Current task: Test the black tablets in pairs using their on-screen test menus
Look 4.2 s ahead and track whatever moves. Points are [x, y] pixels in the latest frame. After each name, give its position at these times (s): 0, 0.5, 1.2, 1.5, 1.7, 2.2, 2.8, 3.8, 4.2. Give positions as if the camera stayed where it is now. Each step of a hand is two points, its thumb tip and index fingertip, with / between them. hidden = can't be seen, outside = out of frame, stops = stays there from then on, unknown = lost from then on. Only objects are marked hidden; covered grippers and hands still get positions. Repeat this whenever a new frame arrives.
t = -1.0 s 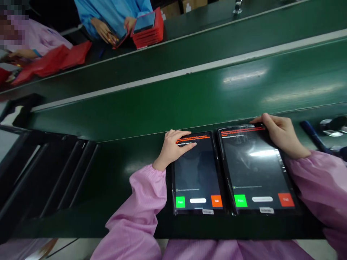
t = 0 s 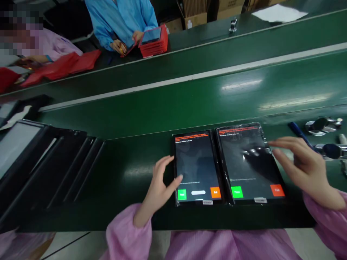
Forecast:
left hand: [178, 173]/[173, 157] [177, 189]/[168, 172] [183, 149]/[185, 145] [178, 150]/[179, 143] [181, 148]/[183, 142] [180, 148]/[182, 143] [171, 134]/[169, 130] [189, 146]/[181, 131] [191, 178]/[183, 151]
right hand: [271, 148]/[267, 147] [255, 199]/[244, 200] [225, 142]/[223, 141] [232, 139]/[225, 136] [228, 138]/[222, 139] [228, 137]/[223, 139] [263, 121]/[258, 113] [256, 136]/[255, 117] [272, 158]/[264, 151]

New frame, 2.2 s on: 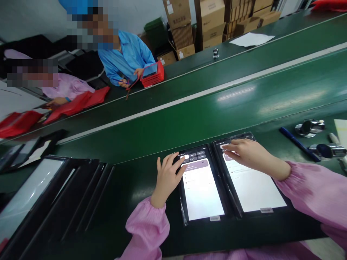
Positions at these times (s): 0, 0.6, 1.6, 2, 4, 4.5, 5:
left hand: [183, 164]/[185, 159] [173, 152]/[171, 148] [190, 161]/[182, 147] [195, 193]/[185, 167] unknown
right hand: [225, 148]/[221, 150] [253, 130]/[249, 122] [250, 145]/[247, 126] [267, 165]/[260, 158] unknown

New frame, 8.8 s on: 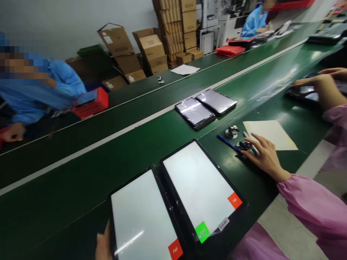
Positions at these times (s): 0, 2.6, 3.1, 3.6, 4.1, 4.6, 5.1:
black tablet: [144, 220] [149, 222] [149, 222] [149, 222] [147, 231] [145, 230] [148, 226]
clear screen film: [202, 188] hidden [212, 212] [194, 187] [175, 141] [177, 133] [174, 128]
right hand: [244, 149]/[243, 139] [191, 133]/[188, 144] [201, 141]/[198, 143] [233, 209]/[239, 220] [187, 125]/[189, 126] [186, 122]/[192, 122] [190, 124]/[194, 124]

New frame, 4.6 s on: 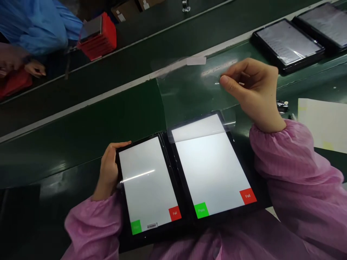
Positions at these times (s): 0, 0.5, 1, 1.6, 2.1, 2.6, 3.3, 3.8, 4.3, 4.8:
clear screen film: [194, 97] [192, 91] [193, 97] [195, 103] [193, 104] [191, 104] [197, 118] [209, 171] stops
clear screen film: hidden hidden hidden hidden hidden hidden [146, 190] [129, 196] [109, 202] [120, 123]
left hand: [113, 140]/[127, 146] [155, 137]/[153, 137] [157, 135]/[158, 138] [208, 220]/[214, 219] [207, 212]/[213, 212] [144, 154]/[148, 146] [145, 198]/[151, 196] unknown
right hand: [214, 82]/[223, 84] [220, 85]/[228, 87] [216, 90]/[223, 92] [213, 94]/[220, 95] [209, 94]/[220, 93] [218, 88]/[225, 90] [224, 113]/[232, 115] unknown

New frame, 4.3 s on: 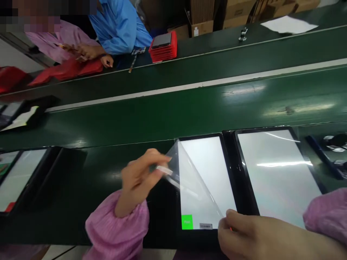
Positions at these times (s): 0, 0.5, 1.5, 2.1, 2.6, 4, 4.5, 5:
clear screen film: [190, 181] [201, 114] [206, 122] [201, 127] [193, 116] hidden [201, 211] [208, 183]
left hand: [167, 167]/[175, 162] [171, 135]/[184, 137] [167, 184]/[178, 175] [184, 184]/[186, 157] [155, 181]/[167, 173] unknown
right hand: [228, 259]/[242, 252] [219, 106]/[224, 104] [231, 125]/[241, 123] [227, 128]/[243, 127] [228, 106]/[232, 118] unknown

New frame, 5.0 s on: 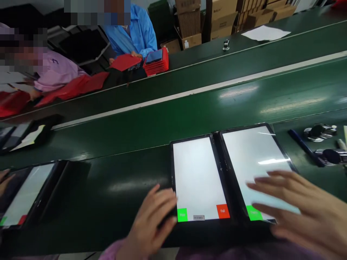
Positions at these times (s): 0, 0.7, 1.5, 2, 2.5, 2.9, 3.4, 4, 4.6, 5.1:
black tablet: [258, 170] [258, 170] [260, 177] [262, 175] [264, 173] [262, 171] [262, 172] [266, 178] stops
black tablet: [199, 180] [199, 180] [192, 180] [197, 183] stops
left hand: [170, 210]/[178, 196] [176, 211]/[183, 196] [157, 138]/[173, 139] [162, 139]/[178, 142] [164, 139]/[177, 144] [187, 182]/[171, 141] [170, 144]/[165, 139] [175, 227]/[183, 217] [174, 164]/[175, 153] [170, 173]/[178, 160]
right hand: [264, 214]/[246, 200] [280, 212]/[261, 191] [277, 119]/[248, 123] unknown

